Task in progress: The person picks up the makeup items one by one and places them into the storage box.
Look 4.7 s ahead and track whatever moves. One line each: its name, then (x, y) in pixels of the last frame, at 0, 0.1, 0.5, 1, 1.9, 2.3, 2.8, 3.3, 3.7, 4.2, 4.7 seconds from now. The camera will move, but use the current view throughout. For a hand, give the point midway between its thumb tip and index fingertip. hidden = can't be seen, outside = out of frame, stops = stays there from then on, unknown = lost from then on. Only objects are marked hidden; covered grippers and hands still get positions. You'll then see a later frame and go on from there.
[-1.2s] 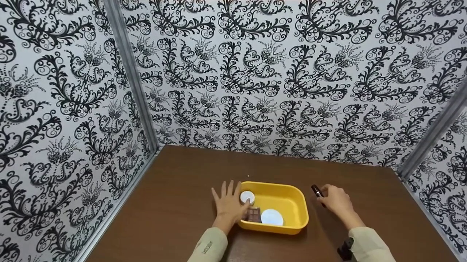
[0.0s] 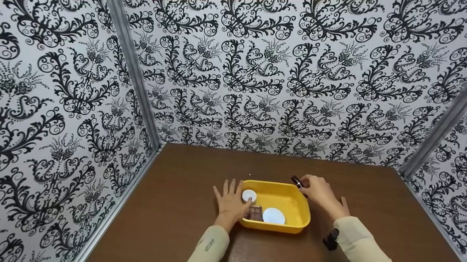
black lipstick tube: (298, 183) (296, 183) (287, 185) (275, 189) (263, 199) (263, 201) (262, 203) (266, 200) stops
right hand: (301, 188) (299, 188) (291, 189) (280, 193) (270, 203) (271, 204) (271, 205) (274, 201) (289, 190) (313, 190) (337, 198)

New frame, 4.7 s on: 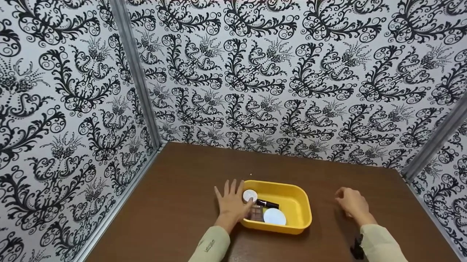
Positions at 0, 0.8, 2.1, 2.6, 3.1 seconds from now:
slim rose-gold makeup tube: hidden (345, 206) (342, 203) (325, 185) (296, 182)
right hand: (338, 199) (348, 209) (346, 209) (329, 192) (301, 188)

